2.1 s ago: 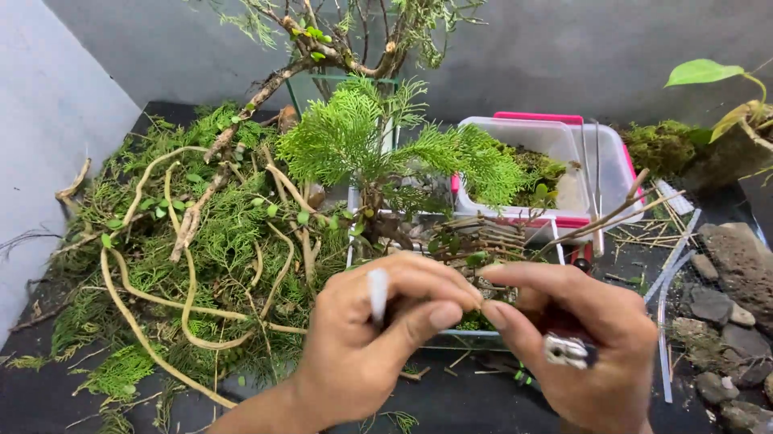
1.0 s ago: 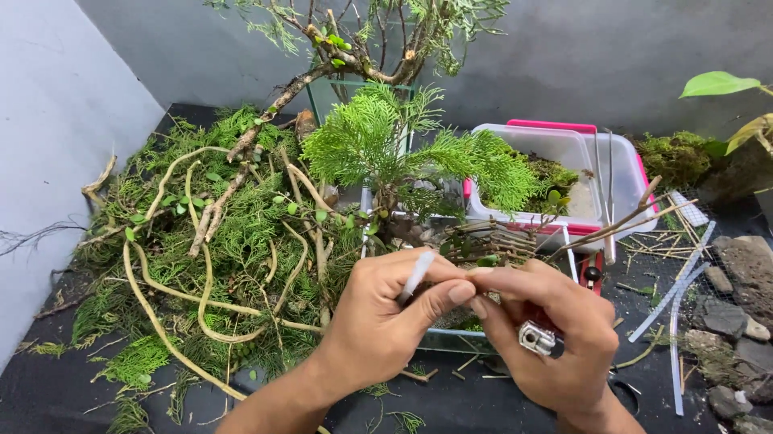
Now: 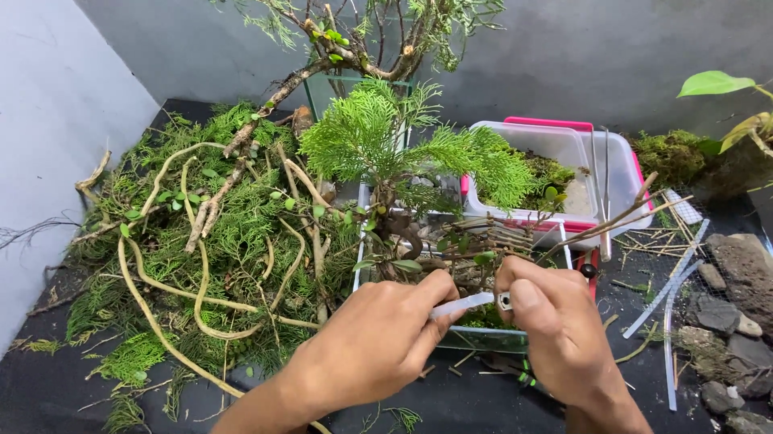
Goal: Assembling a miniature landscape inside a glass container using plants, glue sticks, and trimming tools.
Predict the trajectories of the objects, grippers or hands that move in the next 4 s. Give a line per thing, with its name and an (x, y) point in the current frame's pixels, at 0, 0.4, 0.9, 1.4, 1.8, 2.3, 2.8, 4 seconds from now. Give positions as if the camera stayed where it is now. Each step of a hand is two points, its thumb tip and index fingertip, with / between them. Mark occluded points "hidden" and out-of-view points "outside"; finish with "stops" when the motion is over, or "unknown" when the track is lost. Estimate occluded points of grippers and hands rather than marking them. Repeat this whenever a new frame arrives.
translucent hot glue stick: (442, 310) (439, 309) (439, 308) (398, 283) (412, 288) (431, 308) (445, 323) (442, 315)
red lighter with metal top: (508, 303) (509, 299) (508, 299) (559, 340) (549, 359) (606, 358) (611, 371) (607, 371)
left hand: (457, 315)/(444, 311) (443, 320)/(442, 307) (451, 313)/(442, 307) (464, 296)/(476, 301) (471, 299)/(487, 301) (482, 325)/(491, 310) (485, 334)/(485, 331) (471, 322)/(482, 318)
right hand: (524, 280)/(519, 318) (522, 275)/(511, 322) (522, 273)/(510, 322) (487, 314)/(504, 283) (480, 305)/(491, 291) (511, 302)/(521, 300) (512, 306)/(522, 304) (527, 302)/(526, 287)

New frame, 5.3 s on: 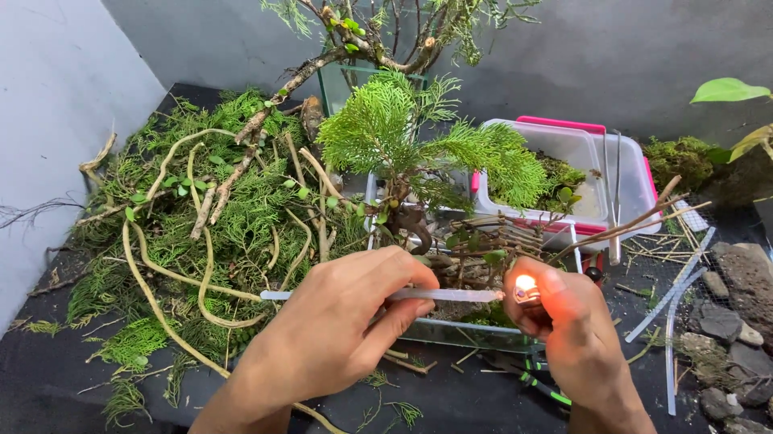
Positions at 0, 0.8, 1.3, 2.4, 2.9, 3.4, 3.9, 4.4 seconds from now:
translucent hot glue stick: (396, 294) (389, 284) (388, 286) (419, 291) (399, 292) (398, 292) (419, 290) (384, 260)
red lighter with metal top: (529, 299) (528, 297) (528, 299) (526, 307) (525, 308) (524, 304) (525, 298) (555, 305)
left hand: (427, 304)/(426, 294) (424, 292)/(426, 283) (425, 295)/(424, 286) (426, 295)/(439, 285) (433, 299)/(437, 290) (431, 298)/(433, 292) (427, 294)/(437, 284) (367, 273)/(382, 264)
right hand: (541, 268)/(521, 321) (540, 266)/(517, 317) (538, 268)/(514, 321) (534, 272)/(514, 329) (537, 274)/(513, 329) (533, 272)/(520, 332) (533, 271)/(518, 328) (598, 280)/(532, 325)

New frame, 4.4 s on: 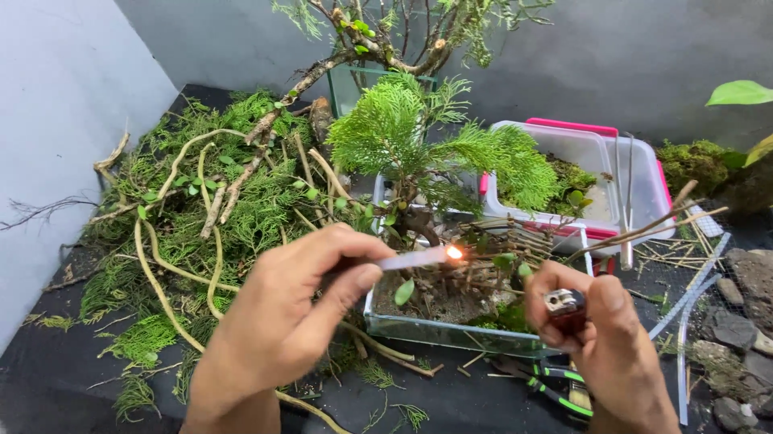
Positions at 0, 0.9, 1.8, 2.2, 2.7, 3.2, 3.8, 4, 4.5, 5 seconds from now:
translucent hot glue stick: (393, 262) (283, 219) (136, 117) (170, 108) (201, 108) (207, 111) (201, 117) (203, 117) (151, 122) (162, 132)
red lighter with metal top: (565, 310) (563, 322) (497, 363) (502, 356) (508, 354) (509, 352) (510, 350) stops
left hand: (376, 275)/(390, 265) (273, 234)/(283, 226) (228, 115)/(256, 134) (253, 107)/(244, 153) (283, 109)/(262, 145) (288, 115)/(264, 151) (279, 117)/(260, 155) (279, 118)/(262, 157) (288, 126)/(263, 162) (248, 121)/(253, 161)
right hand: (610, 286)/(541, 330) (573, 291)/(552, 346) (494, 346)/(487, 369) (499, 344)/(489, 366) (504, 341)/(488, 362) (505, 345)/(490, 361) (505, 346)/(492, 359) (504, 346)/(492, 359) (502, 349)/(490, 359) (501, 342)/(487, 357)

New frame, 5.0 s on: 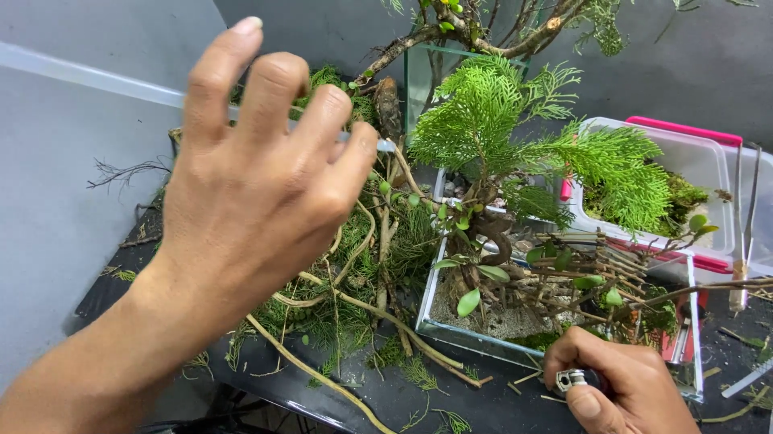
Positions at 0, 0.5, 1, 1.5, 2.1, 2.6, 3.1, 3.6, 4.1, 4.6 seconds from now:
translucent hot glue stick: (232, 112) (273, 151) (416, 369) (514, 344) (547, 333) (542, 329) (541, 328) (538, 328) stops
red lighter with metal top: (579, 381) (576, 379) (519, 413) (581, 400) (615, 397) (615, 396) (612, 394) (607, 390) stops
thin vine sprig with small round leaves: (385, 188) (385, 188) (385, 188) (385, 188) (377, 191) (388, 180) (394, 172) (404, 162) (390, 153) (386, 155)
left hand: (323, 105)/(322, 149) (279, 123)/(274, 111) (401, 340)/(399, 323) (331, 200)/(332, 170) (337, 165)/(368, 174) (373, 137)/(387, 139) (404, 105)/(416, 75) (419, 104)/(419, 96) (374, 108)/(370, 93) (360, 122)/(349, 108)
right hand: (572, 378)/(546, 385) (569, 378)/(545, 385) (464, 413)/(463, 371) (509, 386)/(500, 368) (538, 376)/(528, 358) (538, 374)/(529, 356) (536, 371)/(531, 352) (532, 371)/(529, 351) stops

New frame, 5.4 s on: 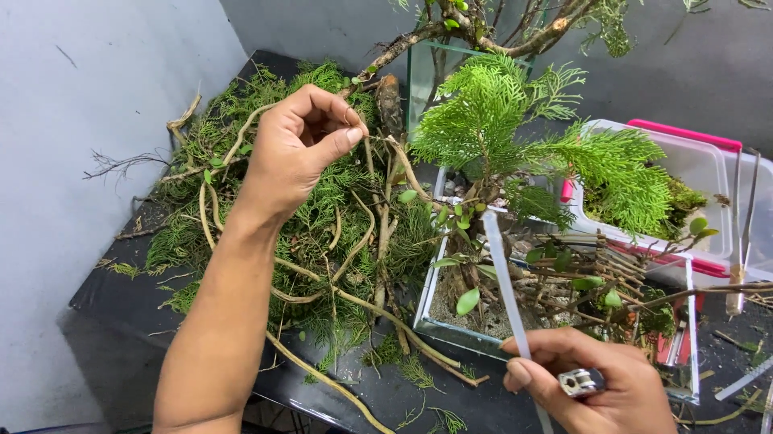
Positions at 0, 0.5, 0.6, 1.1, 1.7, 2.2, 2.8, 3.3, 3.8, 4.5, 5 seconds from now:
translucent hot glue stick: (517, 325) (474, 265) (482, 241) (477, 84) (467, 37) (489, 9) (490, 5) (489, 6) (491, 9) (508, 45) (499, 239)
red lighter with metal top: (581, 383) (556, 326) (563, 301) (525, 118) (506, 72) (501, 76) (495, 81) (492, 85) (499, 79) (551, 88) (540, 283)
right hand: (514, 364)/(507, 345) (479, 317)/(468, 301) (482, 297)/(471, 281) (448, 101)/(455, 135) (436, 49)/(443, 83) (435, 53)/(438, 86) (430, 57)/(435, 95) (428, 62)/(432, 79) (434, 58)/(437, 103) (466, 91)/(468, 149) (479, 292)/(481, 299)

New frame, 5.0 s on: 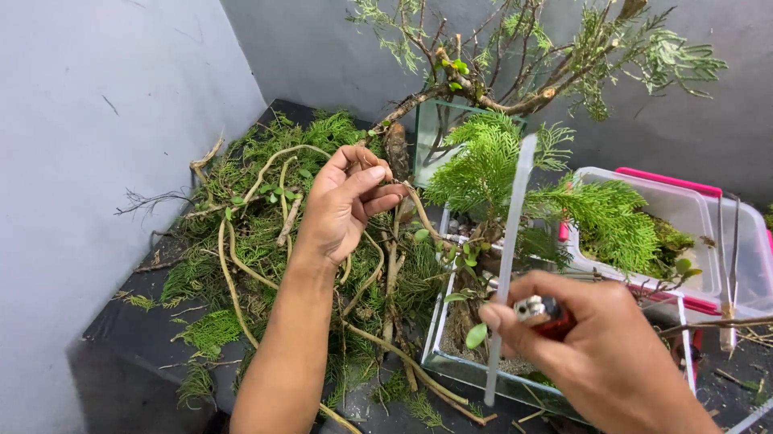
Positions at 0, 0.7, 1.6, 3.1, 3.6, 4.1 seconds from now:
translucent hot glue stick: (505, 275) (464, 362) (464, 346) (483, 363) stops
red lighter with metal top: (543, 316) (508, 400) (491, 355) hidden hidden hidden
right hand: (488, 324)/(489, 331) (469, 407)/(500, 400) (468, 370)/(505, 360) unknown

